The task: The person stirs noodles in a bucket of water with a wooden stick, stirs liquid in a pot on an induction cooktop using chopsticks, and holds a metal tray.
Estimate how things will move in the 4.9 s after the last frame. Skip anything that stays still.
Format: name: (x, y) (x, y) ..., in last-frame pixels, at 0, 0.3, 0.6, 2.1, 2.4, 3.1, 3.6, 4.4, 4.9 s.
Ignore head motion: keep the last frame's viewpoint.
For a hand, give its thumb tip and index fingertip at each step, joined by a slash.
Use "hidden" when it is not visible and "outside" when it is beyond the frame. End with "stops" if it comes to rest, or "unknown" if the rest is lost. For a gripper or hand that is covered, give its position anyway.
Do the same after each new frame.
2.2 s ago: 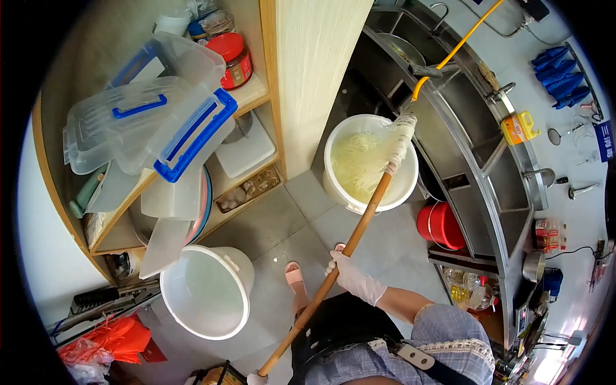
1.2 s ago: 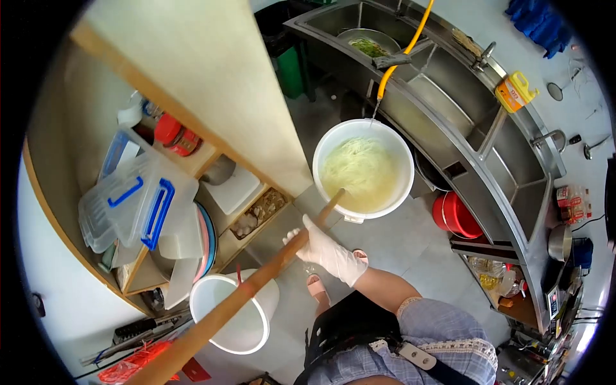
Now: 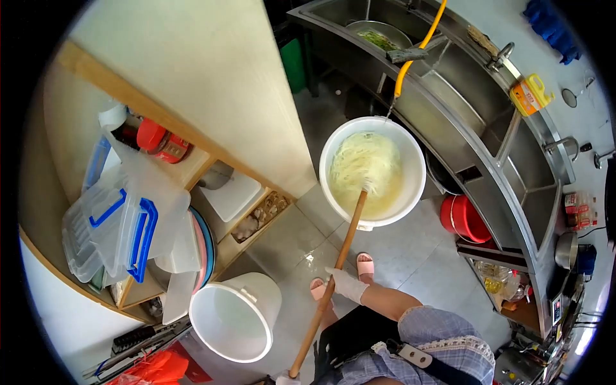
long wooden stick: (337, 269) (338, 267) (344, 268) hidden (310, 256) (336, 273) (344, 268) (344, 280) (287, 288)
pale noodles: (366, 166) (364, 162) (360, 166) hidden (380, 160) (365, 166) (361, 168) (358, 175) (348, 191)
right hand: (327, 265)/(330, 272) (334, 246)/(338, 252) (336, 262)/(338, 266) unknown

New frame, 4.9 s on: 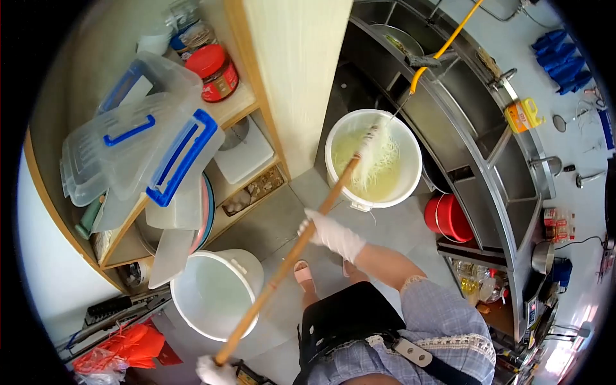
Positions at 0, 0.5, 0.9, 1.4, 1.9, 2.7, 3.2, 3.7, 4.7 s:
long wooden stick: (298, 248) (315, 231) (327, 219) (334, 234) (335, 243) (342, 250) (343, 250) (335, 255) (353, 207)
pale noodles: (369, 160) (381, 151) (389, 146) (380, 148) (371, 150) (370, 154) (365, 157) (368, 156) (432, 140)

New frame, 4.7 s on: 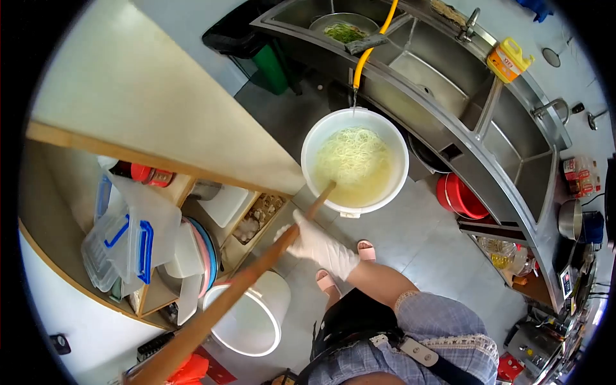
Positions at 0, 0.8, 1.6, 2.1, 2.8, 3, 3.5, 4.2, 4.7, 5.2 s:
long wooden stick: (265, 262) (323, 257) (333, 261) (335, 267) (334, 272) (337, 275) (321, 272) (263, 254) (303, 252) (332, 258)
pale noodles: (351, 158) (348, 156) (334, 165) (333, 168) (325, 171) (323, 175) (319, 176) (343, 161) stops
left hand: (131, 365)/(118, 359) (298, 350)/(293, 348) (307, 355)/(305, 355) (298, 368)/(295, 369) (297, 376)/(294, 377) (301, 378)/(298, 378) (279, 380)/(277, 380) (150, 326)/(151, 330) (264, 320)/(255, 320) (308, 353)/(305, 354)
right hand: (301, 206)/(293, 218) (317, 243)/(318, 247) (318, 263)/(322, 266) (312, 279)/(316, 281) (311, 281)/(314, 286) (313, 284)/(316, 290) (306, 270)/(309, 275) (309, 201)/(306, 207) (320, 210)/(320, 216) (327, 241)/(328, 248)

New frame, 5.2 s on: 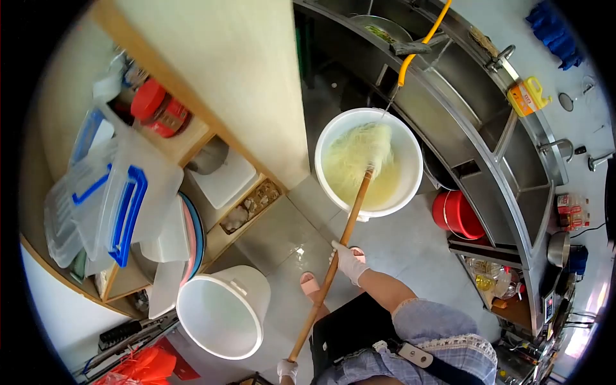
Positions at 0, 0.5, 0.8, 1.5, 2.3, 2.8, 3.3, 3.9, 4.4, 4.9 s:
long wooden stick: (335, 260) (341, 271) (332, 279) (301, 246) (337, 259) (342, 271) (346, 280) (347, 284) (294, 297) (321, 245)
pale noodles: (364, 154) (354, 166) (347, 175) (398, 146) (361, 155) (354, 166) (350, 171) (341, 175) (345, 185) (390, 160)
left hand: (295, 362)/(291, 363) (278, 377)/(274, 377) (267, 381)/(265, 381) (192, 357)/(193, 360) (301, 361)/(297, 363) (293, 380)/(288, 378) outside outside outside unknown
right hand: (335, 240)/(335, 248) (322, 277)/(325, 279) (318, 274)/(321, 278) (329, 193)/(323, 200) (333, 245)/(335, 252) (322, 281)/(327, 285) (326, 288)/(329, 293) (326, 290)/(331, 294) (301, 250)/(305, 257) unknown

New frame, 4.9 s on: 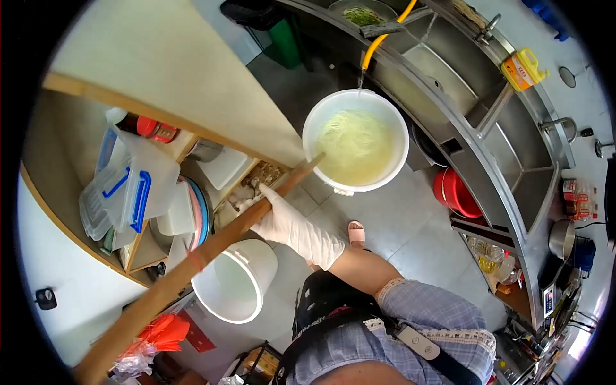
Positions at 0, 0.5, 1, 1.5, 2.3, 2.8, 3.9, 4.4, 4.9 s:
long wooden stick: (281, 216) (283, 137) (287, 203) (309, 212) (274, 257) (279, 284) hidden hidden (301, 363)
pale noodles: (349, 138) (358, 129) (377, 129) (355, 135) (361, 142) (349, 150) (367, 147) stops

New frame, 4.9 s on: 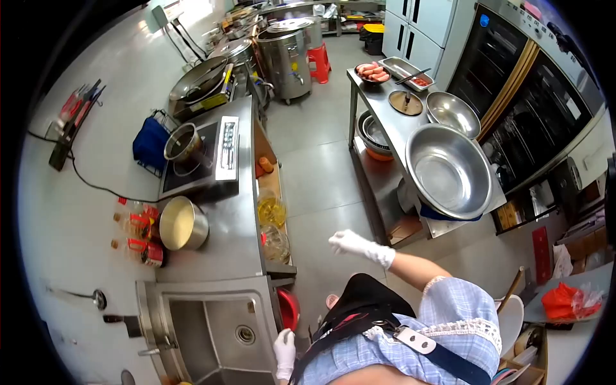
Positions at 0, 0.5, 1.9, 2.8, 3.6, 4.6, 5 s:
long dark chopsticks: (413, 76) (413, 76) (201, 57) (149, 103) (148, 108) (152, 102) (152, 103)
left hand: (292, 335)/(290, 331) (279, 233)/(279, 232) (233, 175)/(232, 176) (244, 197)/(244, 200) (218, 184)/(222, 186) (188, 173)/(190, 175) (187, 184)/(191, 184)
right hand: (330, 239)/(332, 243) (401, 86)/(402, 83) (215, 32)/(213, 34) (145, 104)/(150, 105) (143, 107)/(148, 108) (152, 107)/(154, 109) (152, 108)/(154, 109)

